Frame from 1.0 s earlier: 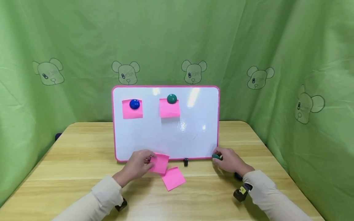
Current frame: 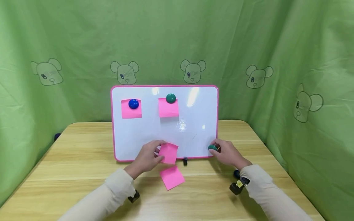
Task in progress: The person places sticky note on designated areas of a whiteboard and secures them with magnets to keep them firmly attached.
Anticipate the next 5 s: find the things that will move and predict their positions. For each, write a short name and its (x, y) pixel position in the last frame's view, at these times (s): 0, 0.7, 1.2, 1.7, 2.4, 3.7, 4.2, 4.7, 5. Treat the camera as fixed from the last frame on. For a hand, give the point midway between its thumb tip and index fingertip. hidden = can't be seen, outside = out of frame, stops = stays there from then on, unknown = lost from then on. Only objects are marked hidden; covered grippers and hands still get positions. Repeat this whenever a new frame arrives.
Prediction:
pink sticky note: (168, 153) (179, 145) (183, 140) (187, 135) (194, 125) (197, 113) (198, 111) stops
green round magnet: (213, 148) (212, 142) (211, 138) (208, 133) (207, 123) (202, 108) (201, 104) (200, 100) (199, 100)
left hand: (174, 150) (185, 141) (190, 138) (194, 133) (200, 124) (202, 112) (202, 109) stops
right hand: (218, 149) (218, 143) (219, 139) (217, 133) (216, 122) (211, 107) (210, 103) (210, 99) (209, 100)

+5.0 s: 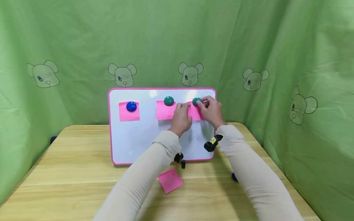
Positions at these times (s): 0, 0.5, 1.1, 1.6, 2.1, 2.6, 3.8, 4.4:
left hand: (200, 110) (200, 111) (199, 111) (199, 112) (200, 116) (196, 125) (178, 149) (176, 161)
right hand: (207, 102) (207, 101) (208, 101) (209, 103) (211, 105) (215, 112) (225, 140) (230, 155)

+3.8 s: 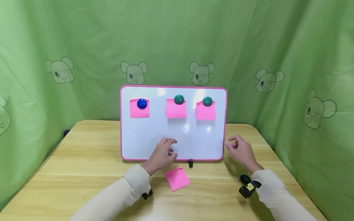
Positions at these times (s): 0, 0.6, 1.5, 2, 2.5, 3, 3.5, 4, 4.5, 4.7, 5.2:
pink sticky note: (178, 179) (178, 179) (178, 179) (178, 179) (178, 178) (176, 176) (176, 170) (174, 162) (173, 157) (172, 155) (166, 151)
blue round magnet: (246, 179) (246, 179) (246, 179) (246, 179) (245, 180) (243, 179) (241, 177) (237, 170) (230, 160) (227, 156) (222, 150)
left hand: (186, 148) (184, 159) (182, 167) (182, 171) (178, 176) (177, 171) (177, 166) (179, 161) (176, 158) (176, 155) (172, 149)
right hand: (235, 141) (239, 157) (244, 171) (244, 173) (246, 174) (247, 172) (246, 170) (243, 164) (237, 156) (235, 153) (231, 150)

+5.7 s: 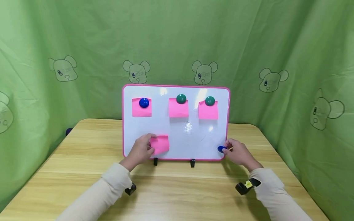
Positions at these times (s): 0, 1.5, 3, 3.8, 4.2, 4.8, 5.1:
pink sticky note: (159, 145) (143, 140) stops
blue round magnet: (222, 149) (213, 146) (178, 142) (159, 139) (151, 136) (143, 133) (142, 132)
left hand: (164, 143) (147, 139) stops
right hand: (232, 149) (223, 145) (188, 141) (171, 139) (162, 136) (153, 134) (153, 132)

